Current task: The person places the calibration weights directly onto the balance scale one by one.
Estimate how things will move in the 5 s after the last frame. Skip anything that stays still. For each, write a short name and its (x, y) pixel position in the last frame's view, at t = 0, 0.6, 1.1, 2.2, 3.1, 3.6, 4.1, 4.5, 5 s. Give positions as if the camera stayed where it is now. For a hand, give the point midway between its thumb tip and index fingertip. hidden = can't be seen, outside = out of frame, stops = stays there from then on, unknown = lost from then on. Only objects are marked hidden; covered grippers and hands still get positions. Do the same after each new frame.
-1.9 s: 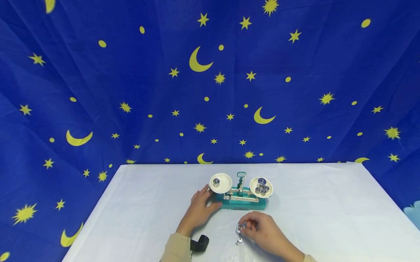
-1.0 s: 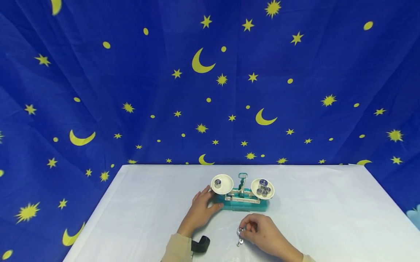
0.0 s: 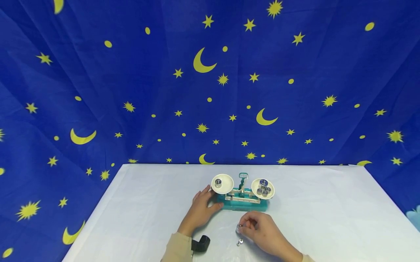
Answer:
large silver calibration weight: (239, 229) (237, 223) (234, 217) (227, 206) (224, 197) (223, 192) (222, 189) stops
right hand: (237, 228) (234, 223) (231, 218) (226, 207) (222, 198) (221, 192) (219, 189) stops

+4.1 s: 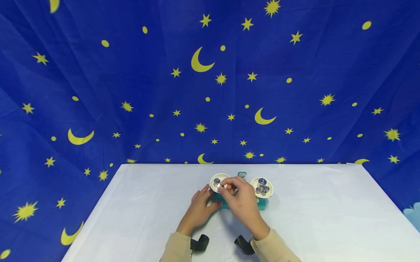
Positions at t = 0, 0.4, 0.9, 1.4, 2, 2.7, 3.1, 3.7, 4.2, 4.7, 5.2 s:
right hand: (218, 188) (218, 187) (218, 187) (217, 187) (216, 186) (218, 186) (218, 185) (224, 188) (228, 197) (233, 211) (236, 224)

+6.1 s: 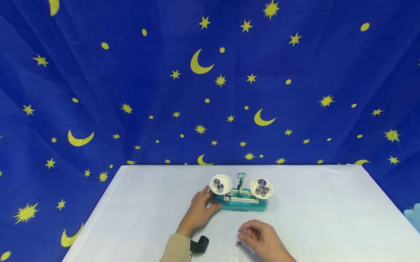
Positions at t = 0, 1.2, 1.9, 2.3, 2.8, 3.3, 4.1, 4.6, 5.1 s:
small silver calibration weight: (240, 241) (239, 241) (240, 240) (239, 237) (239, 234) (239, 229) (234, 218) (231, 212) (229, 204)
right hand: (237, 233) (238, 242) (239, 240) (238, 237) (238, 234) (238, 228) (233, 218) (230, 212) (227, 205)

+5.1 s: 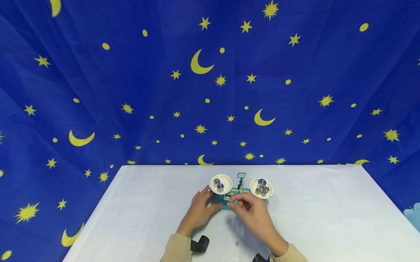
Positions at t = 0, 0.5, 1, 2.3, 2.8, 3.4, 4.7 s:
small silver calibration weight: (229, 203) (227, 195) (226, 188) (223, 182) stops
right hand: (227, 204) (225, 195) (225, 189) (222, 180) (221, 180) (221, 181) (229, 191)

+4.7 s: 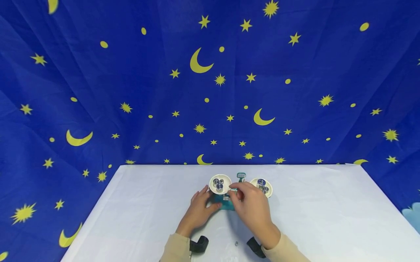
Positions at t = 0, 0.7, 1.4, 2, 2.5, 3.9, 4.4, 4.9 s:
tiny silver calibration weight: (236, 244) (236, 244) (236, 244) (236, 244) (236, 244) (236, 242) (235, 233) (234, 224)
right hand: (228, 191) (234, 210) (236, 228) (237, 240) (234, 245) (235, 243) (234, 234) (233, 224)

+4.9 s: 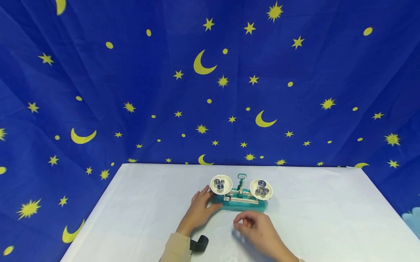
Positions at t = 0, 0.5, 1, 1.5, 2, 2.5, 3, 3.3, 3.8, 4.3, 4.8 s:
tiny silver calibration weight: (234, 224) (231, 215) (231, 207) (231, 200) (229, 194) (228, 190) (226, 188) stops
right hand: (233, 225) (230, 217) (230, 209) (230, 202) (229, 196) (227, 191) (225, 189) stops

